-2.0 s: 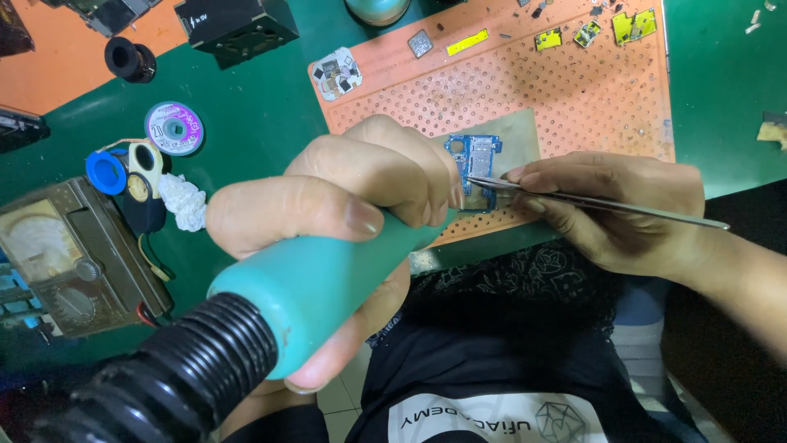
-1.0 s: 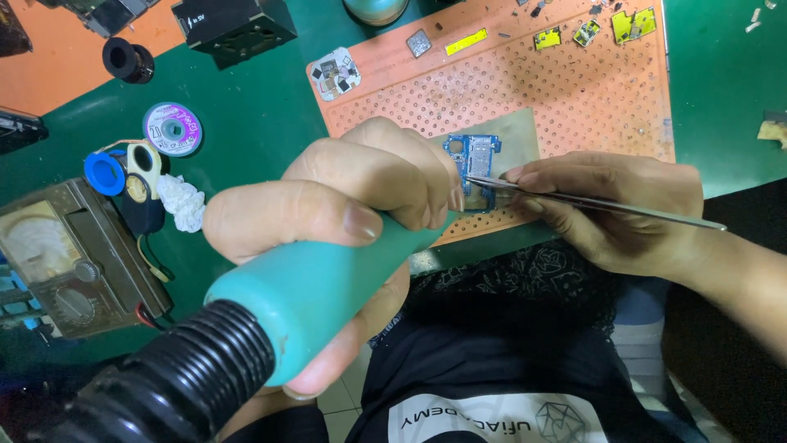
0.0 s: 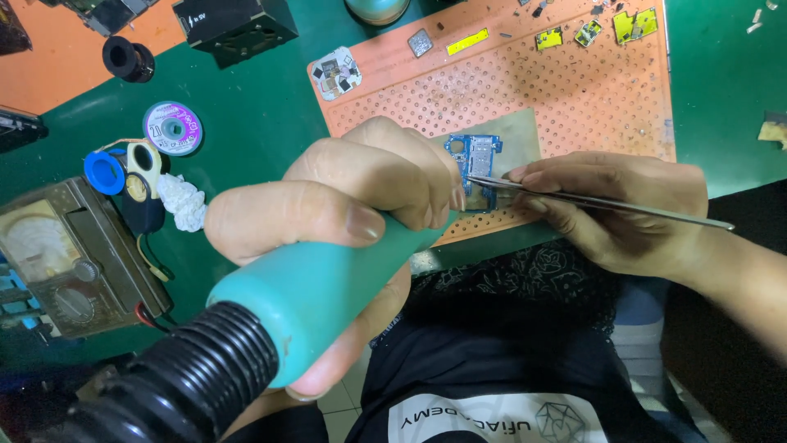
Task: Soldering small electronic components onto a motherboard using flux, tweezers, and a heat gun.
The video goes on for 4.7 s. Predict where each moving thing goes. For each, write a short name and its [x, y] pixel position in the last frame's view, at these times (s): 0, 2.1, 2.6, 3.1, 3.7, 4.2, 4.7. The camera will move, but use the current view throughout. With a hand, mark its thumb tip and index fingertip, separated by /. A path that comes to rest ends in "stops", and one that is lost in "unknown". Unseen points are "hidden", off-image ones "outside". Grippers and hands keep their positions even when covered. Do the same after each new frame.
metal tweezers: [600, 202] outside outside outside stops
small black cooling fan: [235, 27] [235, 27] [235, 27] [235, 27] [254, 105] [490, 220] [487, 204]
right hand: [537, 203]/[532, 178] [724, 234]/[715, 197] [711, 244]/[727, 150] [767, 123]/[768, 85] [655, 219]/[682, 162] [535, 233]/[525, 125] [535, 255]/[543, 138]

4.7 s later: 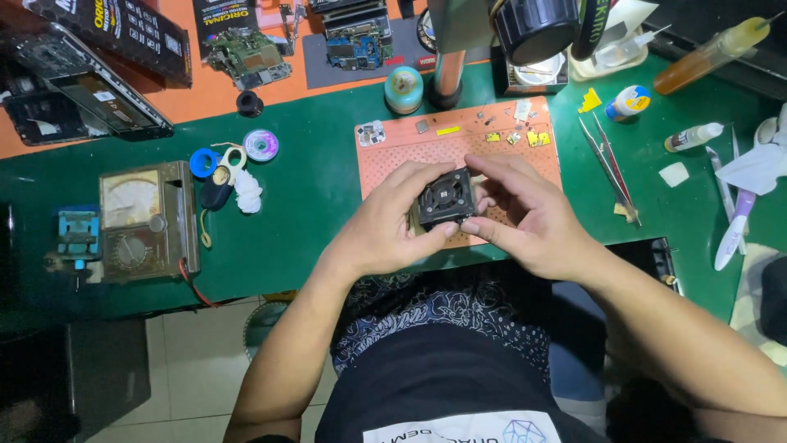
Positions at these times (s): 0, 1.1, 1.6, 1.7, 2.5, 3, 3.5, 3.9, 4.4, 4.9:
small black cooling fan: [445, 198] [400, 181] [413, 175] [412, 174] [414, 178] [446, 195] [448, 198] [449, 196] [446, 189] [446, 188]
left hand: [455, 231]/[452, 165] [412, 214]/[397, 157] [422, 202]/[415, 147] [420, 201]/[408, 144] [423, 209]/[394, 134] [451, 234]/[429, 150] [453, 236]/[430, 145] [445, 225]/[427, 143] [437, 200]/[419, 135] [436, 197]/[429, 145]
right hand: [468, 226]/[472, 159] [445, 232]/[462, 178] [444, 232]/[476, 198] [452, 227]/[471, 188] [452, 224]/[467, 188] [451, 234]/[464, 180] [454, 224]/[460, 178] [456, 221]/[461, 175] [475, 206]/[473, 168] [475, 206]/[472, 174]

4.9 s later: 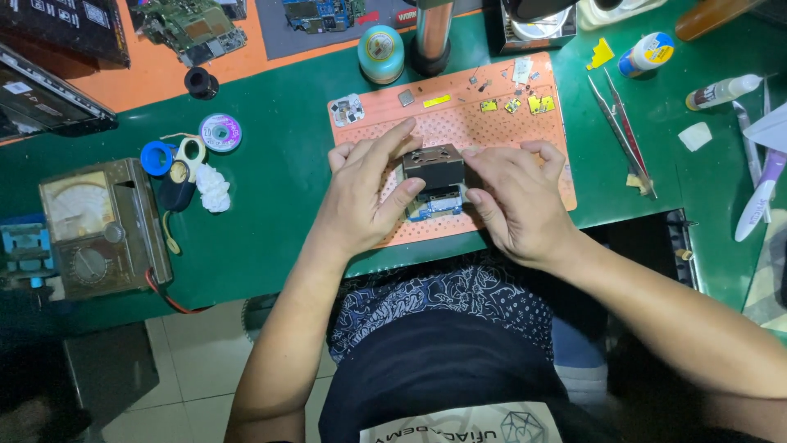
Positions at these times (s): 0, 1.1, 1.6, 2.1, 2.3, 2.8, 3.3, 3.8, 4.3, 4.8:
left hand: [424, 185]/[411, 124] [433, 198]/[431, 153] [438, 202]/[431, 158] [434, 200]/[432, 159] [433, 198]/[431, 160] [433, 199]/[431, 159] [434, 197]/[432, 160] [423, 184]/[425, 150] [432, 198]/[429, 156] [427, 191]/[426, 151]
right hand: [469, 191]/[463, 155] [467, 197]/[467, 154] [460, 196]/[459, 151] [460, 195]/[458, 151] [460, 196]/[458, 151] [460, 196]/[458, 152] [460, 196]/[458, 152] [471, 190]/[482, 143] [469, 190]/[468, 149] [468, 187]/[471, 151]

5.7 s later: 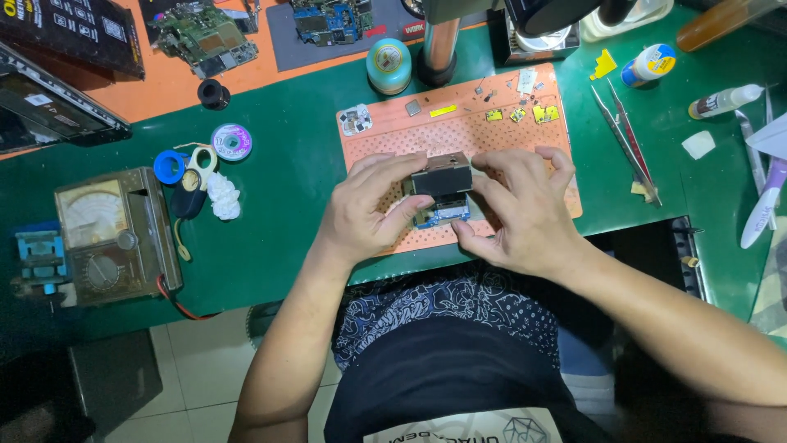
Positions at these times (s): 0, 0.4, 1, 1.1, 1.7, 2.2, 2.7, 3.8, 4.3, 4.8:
small black cooling fan: [440, 177] [430, 166] [427, 168] [429, 168] [448, 190] [450, 197] stops
left hand: [430, 198]/[425, 160] [419, 187]/[409, 152] [417, 187]/[407, 153] [418, 188]/[408, 154] [442, 215]/[437, 182] [442, 224]/[439, 191] [438, 230]/[437, 193] stops
right hand: [451, 216]/[469, 185] [452, 219]/[470, 185] [451, 220]/[468, 186] [451, 221]/[467, 187] [452, 218]/[477, 198] [457, 221]/[479, 206] [463, 215]/[477, 204] [461, 219]/[482, 213] stops

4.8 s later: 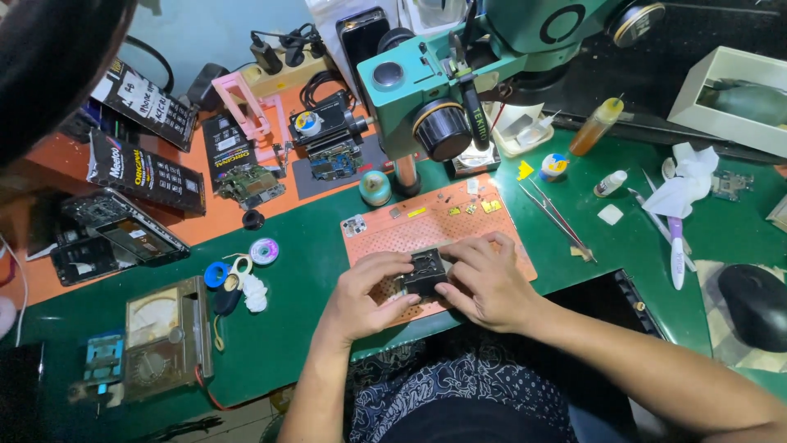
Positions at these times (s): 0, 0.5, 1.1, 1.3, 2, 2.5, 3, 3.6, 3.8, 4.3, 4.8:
right hand: [437, 286]/[455, 283] [437, 286]/[452, 281] [436, 284]/[452, 278] [435, 283]/[446, 267] [436, 296]/[435, 258] [441, 297]/[440, 269] stops

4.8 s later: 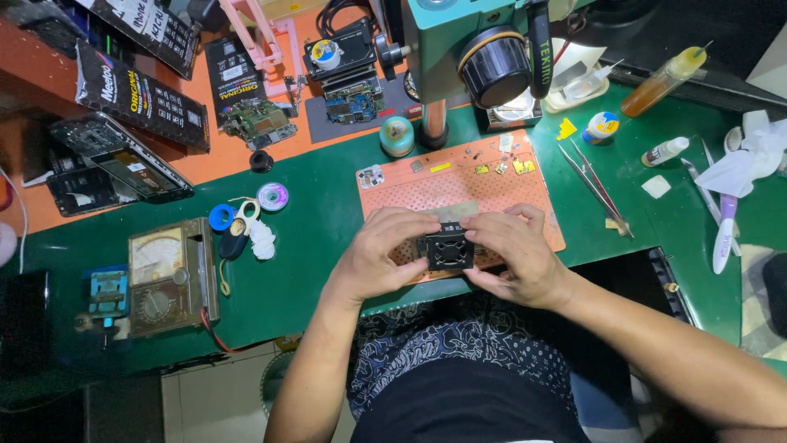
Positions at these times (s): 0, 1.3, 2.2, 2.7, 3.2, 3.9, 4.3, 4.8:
small black cooling fan: [448, 249] [448, 247] [303, 176] [321, 171] [320, 170] hidden hidden hidden
left hand: [434, 259]/[442, 226] [433, 260]/[441, 225] [323, 189]/[267, 136] [330, 180]/[318, 156] [442, 271]/[421, 238] [441, 275]/[419, 247] [430, 272]/[420, 259] [449, 272]/[430, 238]

